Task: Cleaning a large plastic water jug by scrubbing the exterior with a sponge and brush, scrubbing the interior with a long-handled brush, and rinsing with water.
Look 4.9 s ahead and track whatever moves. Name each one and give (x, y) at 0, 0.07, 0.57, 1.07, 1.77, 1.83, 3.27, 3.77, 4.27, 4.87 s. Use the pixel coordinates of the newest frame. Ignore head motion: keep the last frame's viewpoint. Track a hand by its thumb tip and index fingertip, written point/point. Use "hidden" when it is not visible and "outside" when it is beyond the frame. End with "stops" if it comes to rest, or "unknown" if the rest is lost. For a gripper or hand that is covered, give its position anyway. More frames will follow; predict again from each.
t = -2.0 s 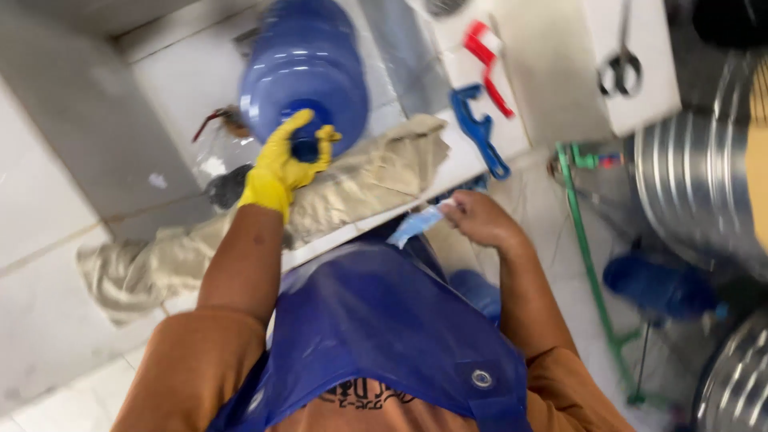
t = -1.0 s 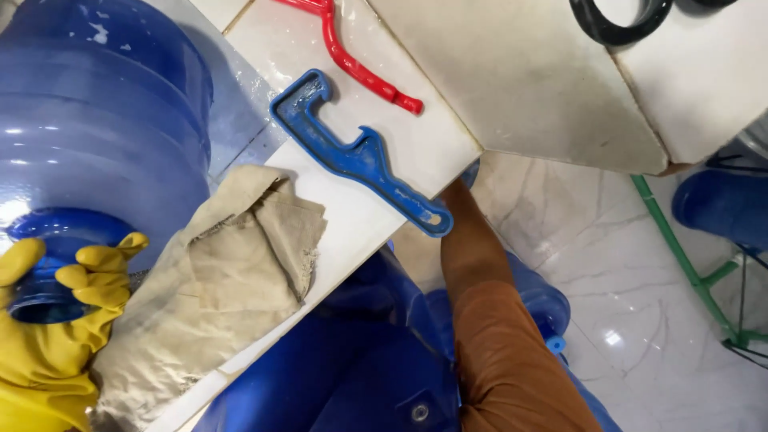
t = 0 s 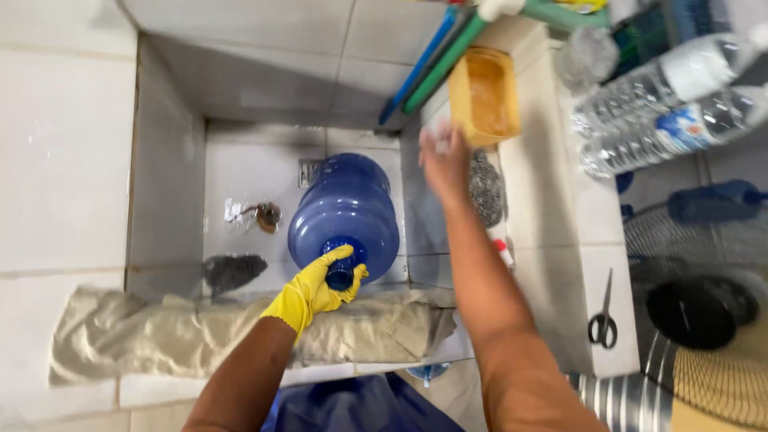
large blue plastic water jug: (344, 218) (340, 214) (339, 217) (338, 241) (337, 226) (335, 221) (342, 216) (339, 210) (325, 203) (311, 191)
long blue-handled bottle brush: (420, 65) (420, 65) (451, 50) (586, 377) (354, 357) (352, 347) (365, 291) (352, 287) (337, 276) (314, 262)
left hand: (349, 247)/(355, 266) (349, 245)/(355, 263) (345, 244)/(355, 268) (356, 256)/(359, 271) (366, 238)/(374, 249) (366, 239)/(375, 250) (376, 248)/(379, 269) (390, 258)/(388, 264) (375, 252)/(373, 256) (367, 252)/(361, 253)
right hand: (420, 134)/(434, 135) (425, 89)/(440, 88) (466, 27)/(465, 40) (562, 281)/(566, 270) (370, 334)/(388, 356) (370, 330)/(387, 352) (390, 317)/(409, 293) (390, 299)/(382, 313) (385, 313)/(373, 320) (378, 319)/(364, 329)

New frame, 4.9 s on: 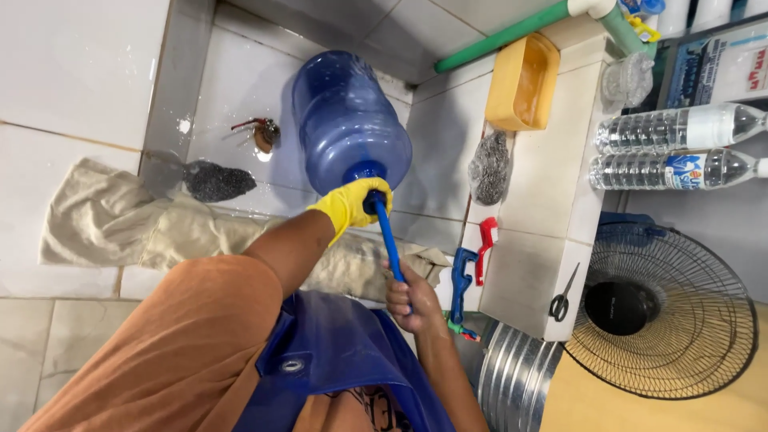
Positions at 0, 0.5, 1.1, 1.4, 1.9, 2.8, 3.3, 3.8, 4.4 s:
large blue plastic water jug: (350, 126) (346, 123) (361, 131) (359, 126) (351, 113) (363, 101) (363, 108) stops
left hand: (392, 200)/(383, 200) (392, 194)/(384, 196) (396, 196)/(387, 200) (387, 202)/(378, 199) (386, 187)/(374, 186) (385, 183)/(376, 179) (388, 193)/(377, 189) (392, 187)/(382, 185) (390, 184)/(380, 183)
right hand: (400, 264)/(385, 270) (393, 247)/(384, 252) (388, 248)/(376, 256) (385, 259)/(376, 256) (393, 270)/(386, 265) (406, 288)/(401, 272) (398, 277)/(398, 261) (400, 291)/(400, 271) (401, 282)/(399, 265)

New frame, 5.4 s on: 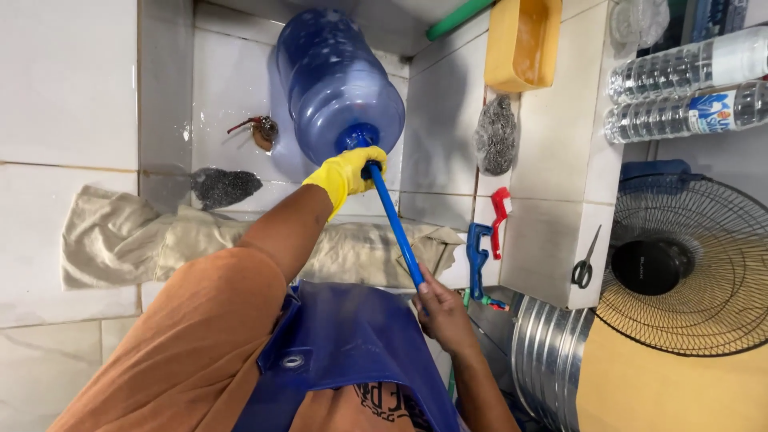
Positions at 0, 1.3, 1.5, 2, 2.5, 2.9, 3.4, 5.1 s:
large blue plastic water jug: (340, 89) (355, 82) (353, 84) (351, 82) (352, 84) (352, 90) (349, 105) (375, 125)
long blue-handled bottle brush: (384, 194) (388, 196) (392, 198) (391, 199) (399, 217) (391, 214) (392, 231) (612, 240)
left hand: (389, 159)/(381, 159) (389, 140)/(386, 145) (390, 141)/(388, 146) (389, 159)/(382, 157) (388, 147)/(381, 148) (388, 149)/(380, 152) (390, 155)/(383, 157) (402, 164)/(389, 174)
right hand: (421, 288)/(417, 268) (425, 299)/(423, 275) (420, 292)/(420, 267) (426, 284)/(421, 262) (428, 303)/(422, 280) (421, 307)/(423, 280) (421, 318)/(417, 295) (555, 259)/(547, 263)

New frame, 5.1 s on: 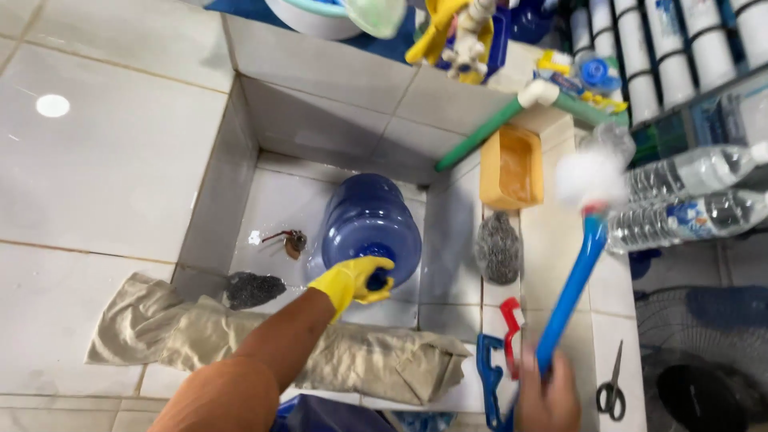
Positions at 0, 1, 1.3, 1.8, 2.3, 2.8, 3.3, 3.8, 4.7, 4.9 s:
large blue plastic water jug: (370, 230) (359, 241) (366, 241) (340, 239) (367, 251) (391, 269) (365, 254) (380, 259) (423, 273) (443, 273)
long blue-handled bottle brush: (558, 322) (468, 117) (463, 120) (426, 158) stops
left hand: (394, 264)/(384, 274) (366, 238)/(344, 216) (379, 235)/(369, 222) (257, 198)/(242, 196) (238, 205)/(255, 202) (279, 212)/(297, 227) (308, 220)/(310, 232) (341, 241)/(335, 238) (419, 238)/(403, 225) (436, 250)/(413, 227)
right hand: (527, 351)/(526, 359) (467, 100)/(473, 102) (464, 104)/(464, 115) (431, 205)/(420, 229) (469, 227)/(445, 234) (481, 257)/(485, 283) (411, 231)/(431, 268) (421, 240)/(430, 268) (459, 244)/(474, 247) (478, 239)/(489, 245)

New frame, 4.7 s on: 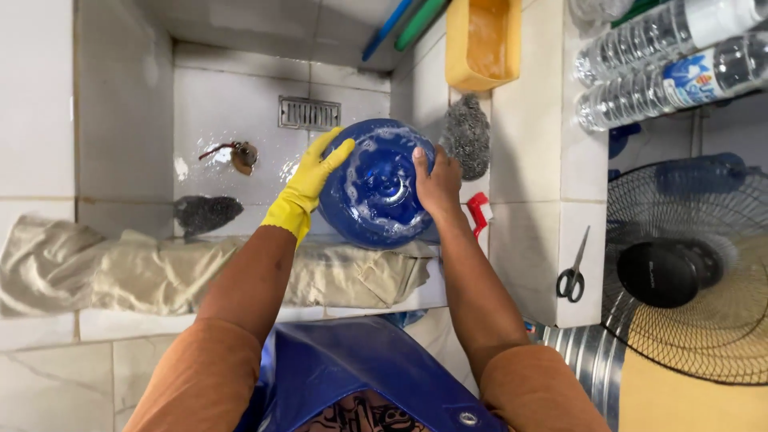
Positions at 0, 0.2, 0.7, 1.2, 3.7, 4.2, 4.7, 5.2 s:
large blue plastic water jug: (377, 184) (399, 182) (410, 176) (407, 176) (372, 178) (379, 180) (386, 186) (370, 185)
gray mesh scouring sponge: (466, 136) (466, 136) (472, 127) (479, 41) (388, 158) (427, 145) (377, 128) (398, 130)
left hand: (363, 143)/(348, 127) (387, 156)/(362, 130) (390, 155)/(360, 138) (388, 155)/(371, 122) (348, 131)/(334, 144) (377, 155)/(361, 119) (382, 179)/(342, 131) (382, 207)/(331, 143)
right hand: (418, 146)/(437, 149) (442, 138)/(456, 145) (476, 135)/(478, 118) (490, 53)/(480, 45) (366, 171)/(379, 141) (399, 160)/(401, 132) (369, 135)/(367, 144) (368, 111)/(377, 121)

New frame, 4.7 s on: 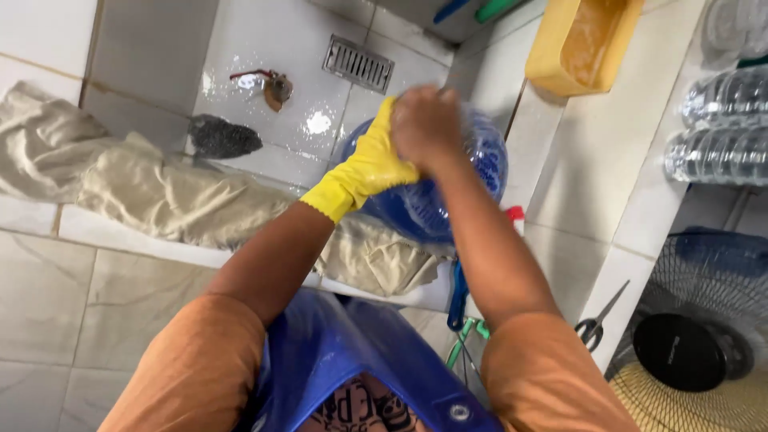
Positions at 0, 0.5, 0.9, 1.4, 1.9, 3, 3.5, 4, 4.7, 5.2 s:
large blue plastic water jug: (426, 174) (410, 169) (406, 168) (427, 170) (421, 169) (420, 166) (438, 163) (436, 161) (424, 163) (438, 164)
gray mesh scouring sponge: (434, 106) (457, 114) (467, 130) (432, 163) (442, 106) (402, 121) (495, 133) (492, 149) (473, 130) (401, 123)
left hand: (425, 165)/(396, 97) (418, 198)/(380, 108) (412, 172)/(396, 119) (453, 120)/(435, 96) (422, 148)/(405, 102) (407, 142)/(387, 109) (419, 150)/(410, 116) (450, 130)/(443, 92) (425, 177)/(382, 116) (398, 178)/(382, 119)
right hand: (424, 111)/(417, 120) (431, 82)/(436, 96) (469, 99)/(463, 91) (410, 173)/(430, 138) (435, 109)/(426, 97) (450, 103)/(440, 101) (452, 146)/(479, 112) (490, 137)/(500, 115) (470, 101)/(459, 83) (412, 136)/(400, 104)

